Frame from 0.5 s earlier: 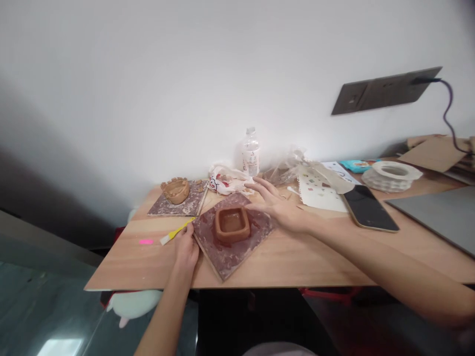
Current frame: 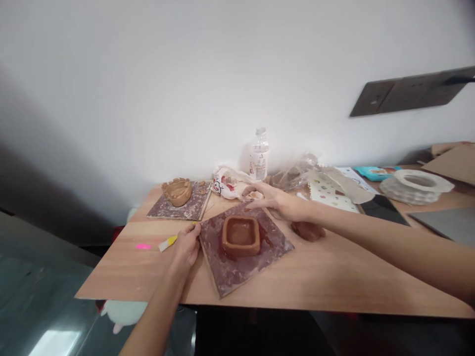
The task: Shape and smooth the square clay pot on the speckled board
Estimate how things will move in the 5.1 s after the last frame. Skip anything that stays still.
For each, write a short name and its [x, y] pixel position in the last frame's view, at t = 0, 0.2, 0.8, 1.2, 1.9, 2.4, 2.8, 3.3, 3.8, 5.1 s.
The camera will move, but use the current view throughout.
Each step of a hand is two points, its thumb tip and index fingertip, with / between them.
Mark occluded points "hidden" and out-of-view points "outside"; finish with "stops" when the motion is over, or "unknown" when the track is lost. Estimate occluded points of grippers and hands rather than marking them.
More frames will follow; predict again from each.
right hand: [260, 207]/[245, 214] [256, 210]/[241, 217] [253, 204]/[239, 222] [254, 204]/[245, 218] [262, 205]/[247, 218] [317, 202]/[292, 205] [295, 207]/[292, 211] [277, 203]/[256, 209] [260, 207]/[243, 220] [251, 210]/[239, 219]

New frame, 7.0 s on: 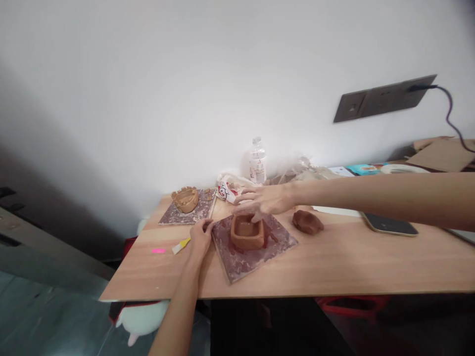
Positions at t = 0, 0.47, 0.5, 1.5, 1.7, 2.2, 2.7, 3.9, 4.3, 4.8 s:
right hand: [255, 219]/[236, 216] [259, 199]/[250, 211] [261, 202]/[250, 213] [260, 233]/[260, 242] [260, 235]/[259, 242] [257, 240]/[256, 243] [262, 230]/[264, 239] [270, 263]/[265, 240] [267, 263]/[265, 241] [269, 256]/[265, 238]

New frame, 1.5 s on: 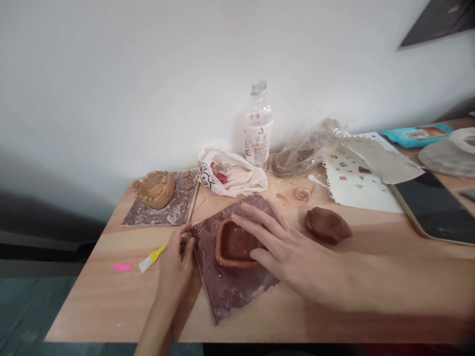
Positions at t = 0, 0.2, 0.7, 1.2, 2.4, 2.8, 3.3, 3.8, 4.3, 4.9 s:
speckled square board: [237, 271] [238, 271] [234, 273] [239, 266] [238, 265] [238, 265] [236, 262] [238, 264] [236, 255] [239, 261]
left hand: [192, 237]/[193, 226] [193, 237]/[193, 226] [191, 237]/[192, 225] [189, 234]/[190, 222] [186, 227]/[186, 219] [186, 227]/[185, 220] [187, 227]/[185, 220] [186, 228]/[186, 220] [186, 228]/[186, 220] [210, 272]/[183, 238]
right hand: [258, 258]/[257, 266] [259, 260]/[256, 266] [253, 263]/[251, 266] [261, 256]/[263, 265] [271, 294]/[265, 260] [267, 293]/[264, 261] [270, 280]/[264, 251] [264, 294]/[262, 260] [278, 295]/[270, 261] [306, 199]/[296, 196]

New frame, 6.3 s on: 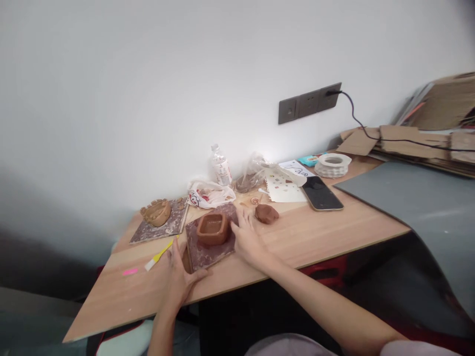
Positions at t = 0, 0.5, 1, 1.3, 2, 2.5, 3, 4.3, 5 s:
right hand: [239, 239]/[227, 225] [237, 245]/[228, 234] [256, 216]/[246, 211] [259, 202]/[257, 204] [259, 204]/[255, 206] [251, 216]/[233, 218] [224, 248]/[201, 255] [218, 248]/[198, 246] [239, 249]/[219, 251]

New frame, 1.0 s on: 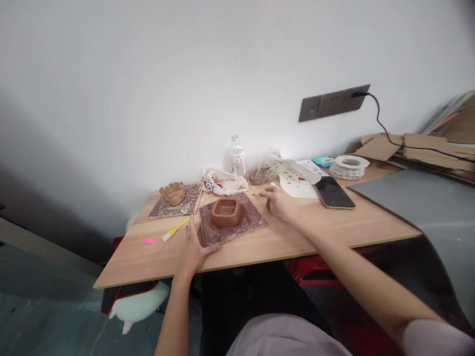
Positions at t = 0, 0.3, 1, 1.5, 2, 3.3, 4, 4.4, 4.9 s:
right hand: [267, 205]/[257, 200] [270, 193]/[267, 196] [270, 195]/[266, 197] [263, 203]/[246, 203] [236, 227]/[215, 230] [229, 228]/[210, 224] [248, 231]/[230, 231] [234, 228]/[216, 226] [243, 227]/[220, 227]

